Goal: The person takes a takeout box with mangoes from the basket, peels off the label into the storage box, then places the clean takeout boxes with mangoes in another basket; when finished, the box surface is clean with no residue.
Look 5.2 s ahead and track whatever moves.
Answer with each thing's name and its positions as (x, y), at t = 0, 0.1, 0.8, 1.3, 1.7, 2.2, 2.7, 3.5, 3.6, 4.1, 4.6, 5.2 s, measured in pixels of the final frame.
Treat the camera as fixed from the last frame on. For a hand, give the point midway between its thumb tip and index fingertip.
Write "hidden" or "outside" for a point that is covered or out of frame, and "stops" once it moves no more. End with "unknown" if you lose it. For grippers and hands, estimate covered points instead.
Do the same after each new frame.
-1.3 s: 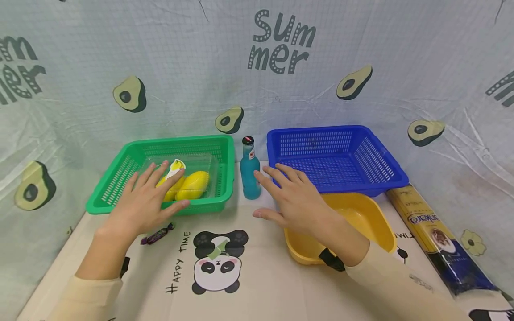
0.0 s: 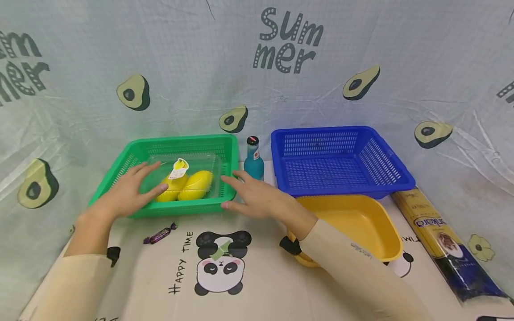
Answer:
clear takeout box with two mangoes: (182, 177) (182, 177) (182, 177) (181, 176) (176, 175) (167, 172) (155, 169) (150, 206) (155, 218) (186, 252) (219, 255) (237, 260)
white and yellow mango label: (179, 169) (179, 169) (179, 169) (184, 165) (180, 165) (173, 160) (159, 153) (155, 188) (160, 200) (195, 231) (222, 235) (239, 246)
left hand: (161, 174) (160, 174) (154, 173) (152, 168) (147, 164) (136, 160) (116, 155) (107, 184) (113, 194) (148, 222) (175, 233) (186, 259)

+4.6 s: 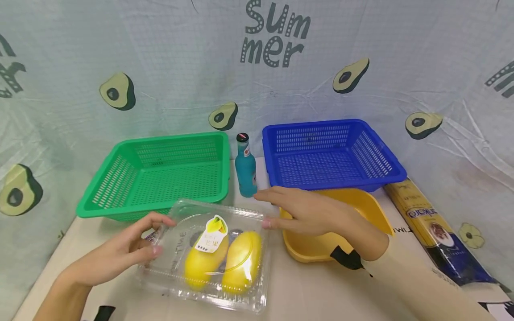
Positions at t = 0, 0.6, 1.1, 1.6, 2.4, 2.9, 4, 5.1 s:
clear takeout box with two mangoes: (209, 255) (228, 260) (234, 260) (234, 259) (230, 258) stops
white and yellow mango label: (212, 235) (231, 245) (234, 244) (233, 245) (229, 242) (229, 242) (224, 250) (260, 216)
left hand: (164, 235) (176, 260) (182, 266) (186, 267) (191, 262) stops
right hand: (254, 211) (270, 231) (271, 233) (269, 237) (261, 231) (239, 245) (225, 258) (269, 219)

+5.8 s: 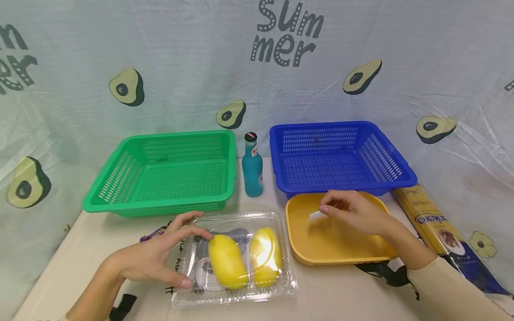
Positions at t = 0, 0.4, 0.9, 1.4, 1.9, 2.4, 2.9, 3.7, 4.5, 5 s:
clear takeout box with two mangoes: (235, 257) (236, 257) (236, 256) (235, 257) (235, 257) (235, 257) (235, 257) (264, 237) (327, 168) (332, 156)
white and yellow mango label: (318, 215) (327, 217) (329, 229) stops
left hand: (197, 259) (198, 257) (197, 256) (196, 254) (193, 257) (192, 257) (192, 258) (210, 240) (276, 184) (296, 166)
right hand: (319, 211) (326, 212) (324, 211) (305, 215) (286, 221) (274, 236) (274, 250) (313, 220) (377, 167) (378, 153)

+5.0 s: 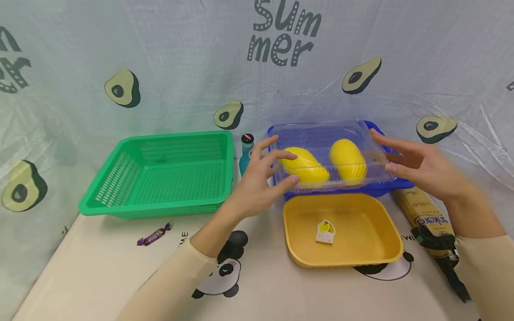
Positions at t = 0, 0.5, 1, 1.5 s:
right hand: (377, 155) (359, 150) (349, 165) (347, 172)

